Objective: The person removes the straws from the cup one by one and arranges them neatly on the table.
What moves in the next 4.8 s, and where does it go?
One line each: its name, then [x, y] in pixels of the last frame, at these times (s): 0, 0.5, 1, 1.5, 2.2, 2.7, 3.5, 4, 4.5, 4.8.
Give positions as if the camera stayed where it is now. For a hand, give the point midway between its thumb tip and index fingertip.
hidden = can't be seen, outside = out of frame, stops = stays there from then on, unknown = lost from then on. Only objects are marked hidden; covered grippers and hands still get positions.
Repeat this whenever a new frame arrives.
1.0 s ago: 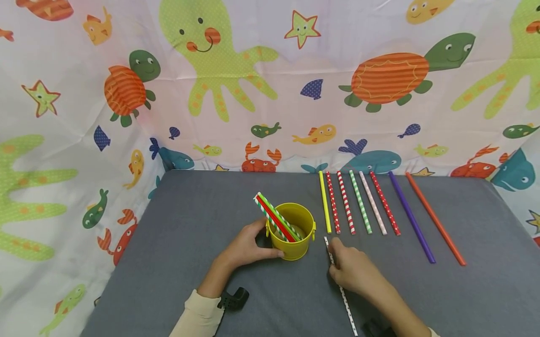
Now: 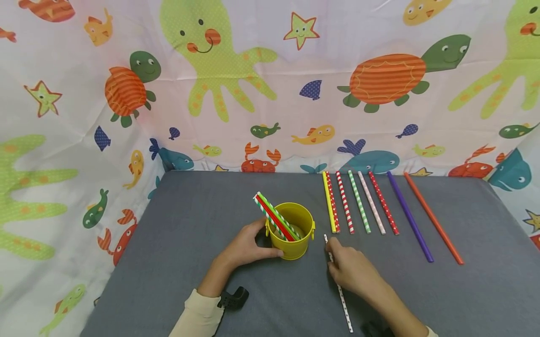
right hand: [330, 256] [326, 246] [329, 221] [330, 220] [324, 223] [332, 258] [334, 265] [328, 230] [274, 207] [268, 204]

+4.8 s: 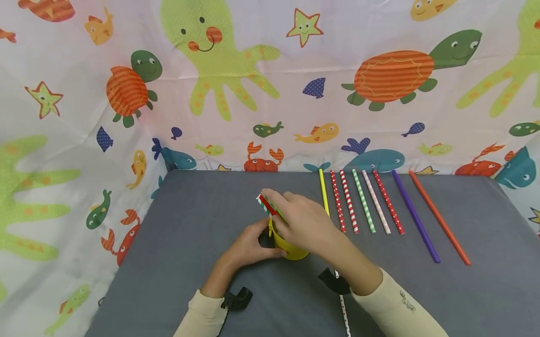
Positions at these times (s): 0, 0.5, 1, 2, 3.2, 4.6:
lime green straw: [285, 213] [291, 210] [290, 213] [336, 189] [353, 268] [357, 287]
right hand: [271, 204] [287, 204] [287, 214] [341, 177] [346, 255] [345, 258]

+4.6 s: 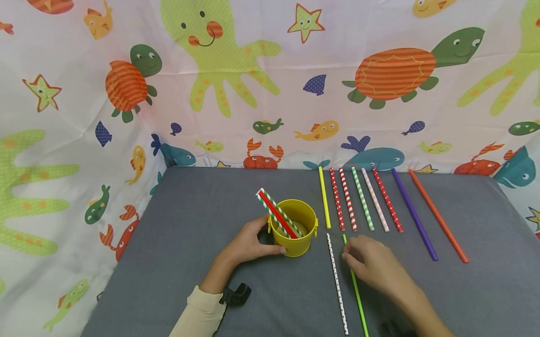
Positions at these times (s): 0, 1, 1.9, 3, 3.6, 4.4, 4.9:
green and white striped straw: [283, 213] [283, 213] [289, 200] [309, 198] [347, 194] [371, 246] [371, 271]
right hand: [344, 255] [272, 199] [287, 199] [312, 186] [355, 182] [368, 215] [363, 250]

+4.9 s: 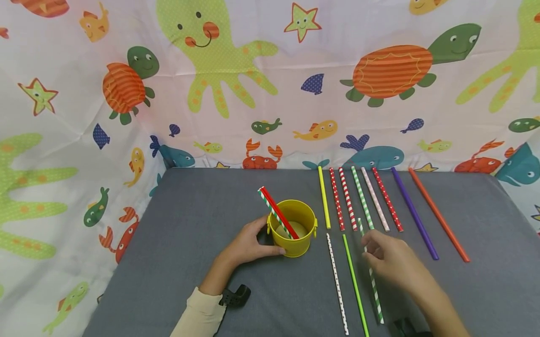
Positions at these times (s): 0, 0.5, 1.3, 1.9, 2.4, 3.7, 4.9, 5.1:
green and white striped straw: [370, 271] [368, 284] stops
dark green and white striped straw: [276, 215] [276, 215] [276, 215] [276, 215] [276, 215] [284, 203] [352, 186] [364, 193]
right hand: [363, 250] [359, 264] [361, 263] [342, 235] [283, 204] [282, 199] [376, 174] [386, 180]

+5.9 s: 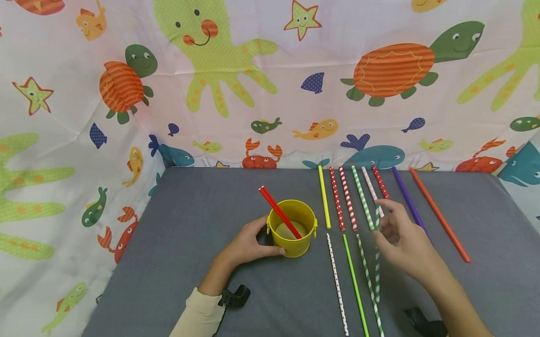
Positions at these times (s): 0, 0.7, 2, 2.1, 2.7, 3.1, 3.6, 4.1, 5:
dark green and white striped straw: [377, 254] [387, 288] [387, 290] stops
solid red straw: [281, 212] [281, 212] [281, 212] [281, 212] [281, 212] [272, 202] [290, 204] [289, 214] [321, 190]
right hand: [375, 216] [374, 247] [370, 242] [365, 237] [308, 208] [270, 201] [284, 201] [282, 207] [332, 168]

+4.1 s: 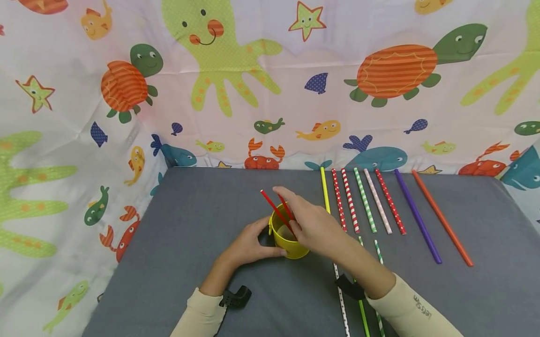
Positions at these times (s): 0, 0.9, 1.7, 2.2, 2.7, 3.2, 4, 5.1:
solid red straw: [290, 214] [323, 190] [356, 224] [385, 250] [402, 274] [410, 283] [411, 287] [407, 273]
right hand: [284, 206] [335, 167] [359, 197] [380, 223] [392, 245] [396, 256] [396, 257] [341, 200]

